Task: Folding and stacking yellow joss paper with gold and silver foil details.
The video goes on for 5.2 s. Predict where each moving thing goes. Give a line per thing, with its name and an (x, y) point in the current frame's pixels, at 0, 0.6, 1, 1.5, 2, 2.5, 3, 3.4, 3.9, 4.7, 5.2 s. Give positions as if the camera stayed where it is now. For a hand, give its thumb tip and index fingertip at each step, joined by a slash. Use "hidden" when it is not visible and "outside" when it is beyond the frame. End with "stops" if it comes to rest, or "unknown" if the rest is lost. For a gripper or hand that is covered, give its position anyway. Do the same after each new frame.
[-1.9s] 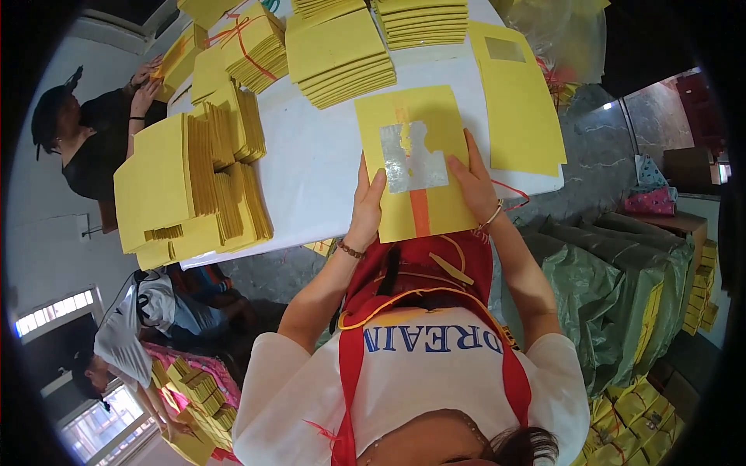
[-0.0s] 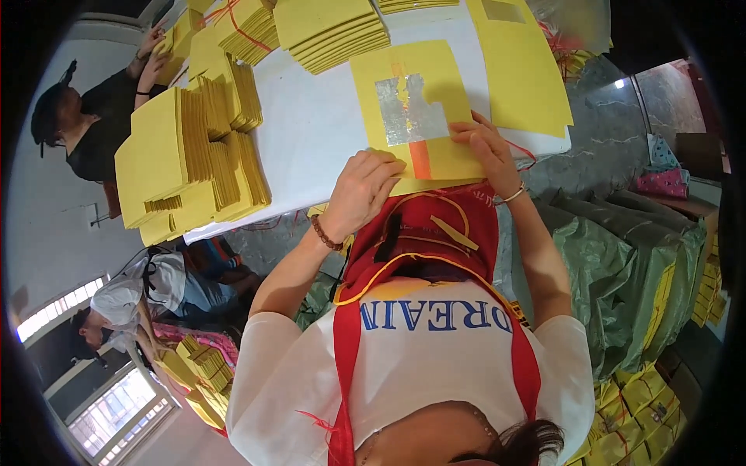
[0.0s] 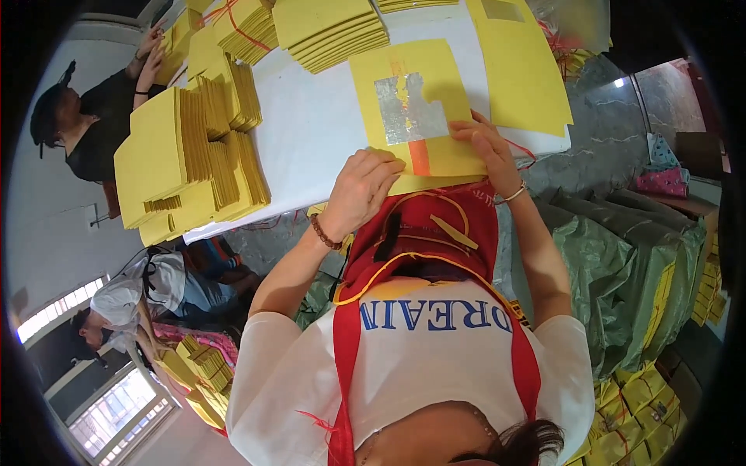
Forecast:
left hand: (392, 183)/(399, 165) (393, 190)/(402, 164) (403, 191)/(407, 165) (404, 187)/(406, 175) (402, 188)/(407, 173) (404, 190)/(408, 177) (411, 189)/(416, 172) (406, 172)/(406, 160) (398, 155)/(399, 153) (397, 160)/(399, 161) (396, 161)/(399, 161)
right hand: (471, 138)/(455, 135) (468, 136)/(446, 121) (468, 134)/(443, 122) unknown

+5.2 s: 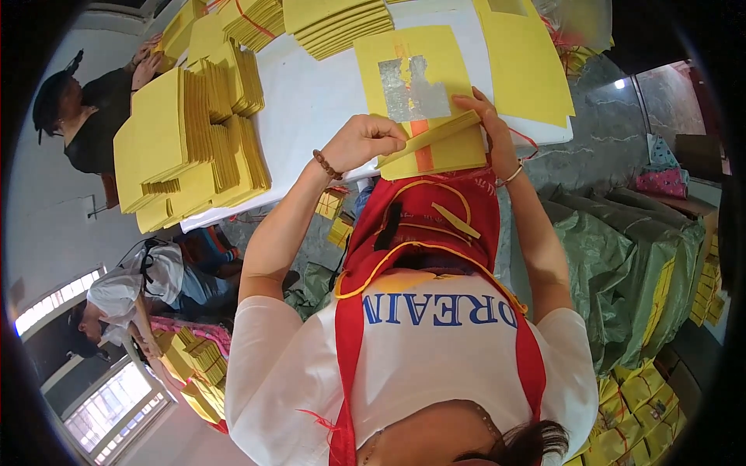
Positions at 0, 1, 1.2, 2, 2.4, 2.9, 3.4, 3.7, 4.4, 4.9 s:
batch of yellow joss paper sheets: (415, 86) (421, 99) (421, 125) (413, 94) (414, 94) (416, 88) (414, 88) (412, 90) (370, 78) (311, 105)
left hand: (399, 145)/(403, 146) (390, 127)/(398, 103) (384, 151)/(404, 131) (386, 106)/(386, 113) (386, 103)/(382, 106) (428, 107)/(430, 79) (435, 117)/(435, 84) (436, 136)/(440, 96) (383, 105)/(395, 71) (330, 126)/(321, 106)
right hand: (485, 112)/(457, 101) (466, 127)/(468, 93) (465, 146)/(467, 125) (458, 112)/(464, 90) (457, 109)/(460, 93) (457, 110)/(459, 94) (446, 146)/(451, 112) (441, 158)/(443, 125) (478, 122)/(480, 95) (474, 132)/(470, 112)

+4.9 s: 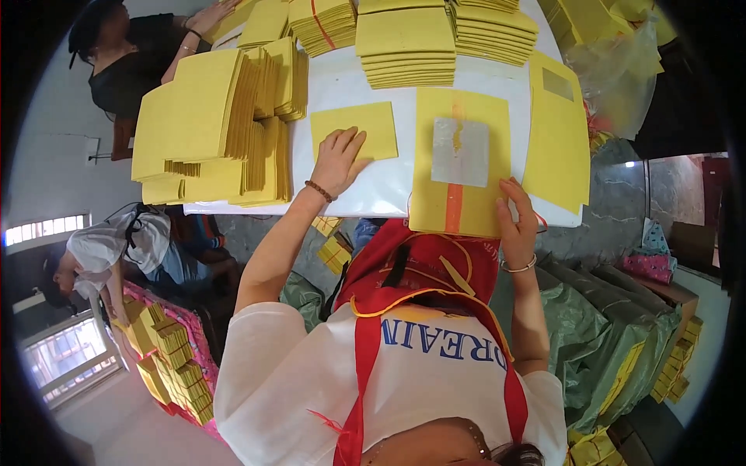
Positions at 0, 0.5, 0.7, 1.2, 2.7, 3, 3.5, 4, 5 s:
left hand: (363, 157)/(361, 134) (367, 149)/(363, 134) (387, 154)/(387, 140) (405, 176)/(407, 159) (434, 222)/(434, 219) (434, 217)/(432, 215) (431, 213)/(429, 212) unknown
right hand: (500, 204)/(502, 184) (500, 203)/(502, 184) (502, 202)/(508, 180) (499, 194)/(504, 175) (497, 206)/(496, 199) (498, 206)/(494, 197) (593, 209)/(593, 196) (576, 210)/(581, 195) (462, 231)/(519, 211)

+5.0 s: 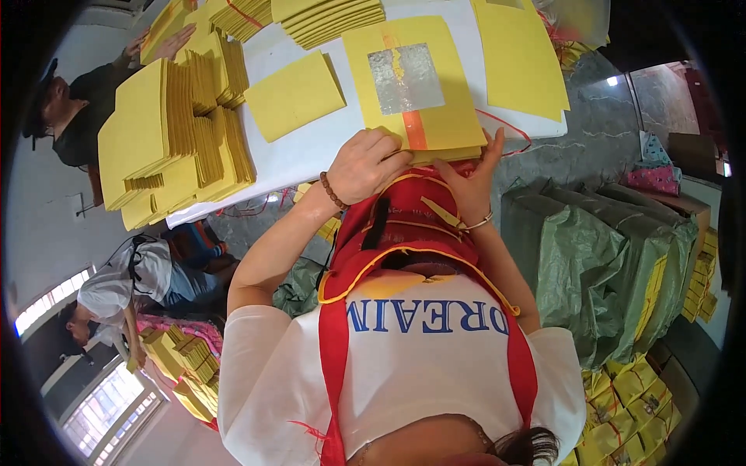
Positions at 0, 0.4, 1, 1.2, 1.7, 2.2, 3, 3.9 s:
left hand: (404, 170)/(406, 157) (402, 169)/(405, 157) (403, 167)/(406, 157) (400, 167)/(404, 157) (399, 165)/(404, 155) (393, 161)/(400, 146) (371, 133)/(380, 106) (373, 105)/(369, 118)
right hand: (434, 162)/(493, 128) (422, 166)/(491, 137) (415, 165)/(485, 136) (414, 164)/(480, 134) (427, 155)/(487, 131) (454, 133)/(458, 113) (459, 139)/(461, 109) (449, 109)/(454, 82)

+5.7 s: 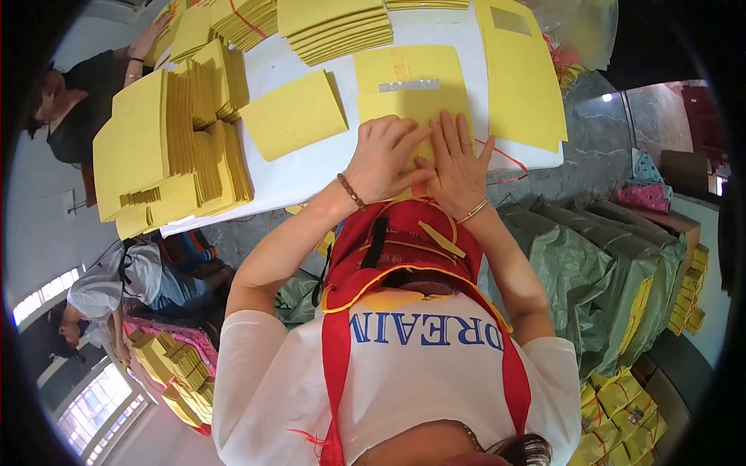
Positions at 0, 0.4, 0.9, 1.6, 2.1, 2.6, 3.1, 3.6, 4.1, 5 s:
stack of yellow foil joss paper: (413, 64) (413, 64) (413, 64) (413, 64) (413, 64) (413, 64) (414, 118) (386, 121) (413, 122) (428, 183)
batch of yellow joss paper sheets: (415, 126) (406, 133) (285, 109) (296, 117) (296, 117) (294, 117) (295, 123) stops
left hand: (425, 169)/(428, 130) (419, 160)/(430, 134) (290, 127)/(302, 92) (306, 136)/(314, 108) (322, 141)/(313, 111) (330, 132)/(322, 104) (384, 140)/(360, 119) (390, 144)/(374, 117) (376, 149)/(361, 124) (401, 197)/(406, 166)
right hand: (422, 160)/(436, 121) (483, 132)/(484, 98) (491, 136)/(490, 119) (477, 143)/(475, 126) (477, 141)/(476, 125) (501, 139)/(501, 121) (526, 128)/(536, 108) (648, 119)/(654, 99) (690, 305)/(690, 296) (595, 135)/(600, 122)

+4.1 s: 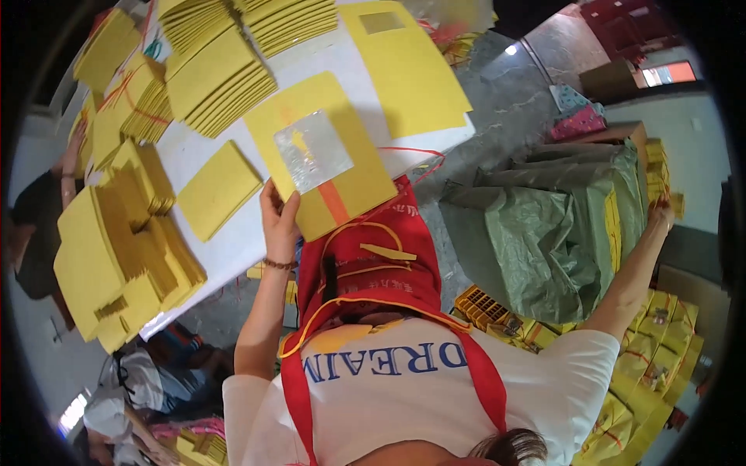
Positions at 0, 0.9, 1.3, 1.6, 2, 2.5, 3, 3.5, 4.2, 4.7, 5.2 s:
stack of yellow foil joss paper: (319, 156) (345, 206) stops
left hand: (296, 194)/(277, 175) (332, 229)/(324, 200) (317, 209)/(316, 206) (314, 207)/(312, 205) (314, 204)/(313, 207) (314, 205)/(313, 206) (318, 210)/(314, 206) (288, 206)/(298, 183) (282, 172)/(284, 189) (277, 169)/(281, 184) (286, 184)/(278, 189)
right hand: (667, 199)/(663, 191) (493, 93)/(495, 78) (416, 141)/(406, 125) (388, 174)/(376, 157) (382, 174)/(373, 152) (381, 177)/(372, 148) (376, 172)/(372, 151) (380, 169)/(375, 149) (359, 149)/(359, 119) (353, 137)/(351, 119) (353, 133)/(352, 120)

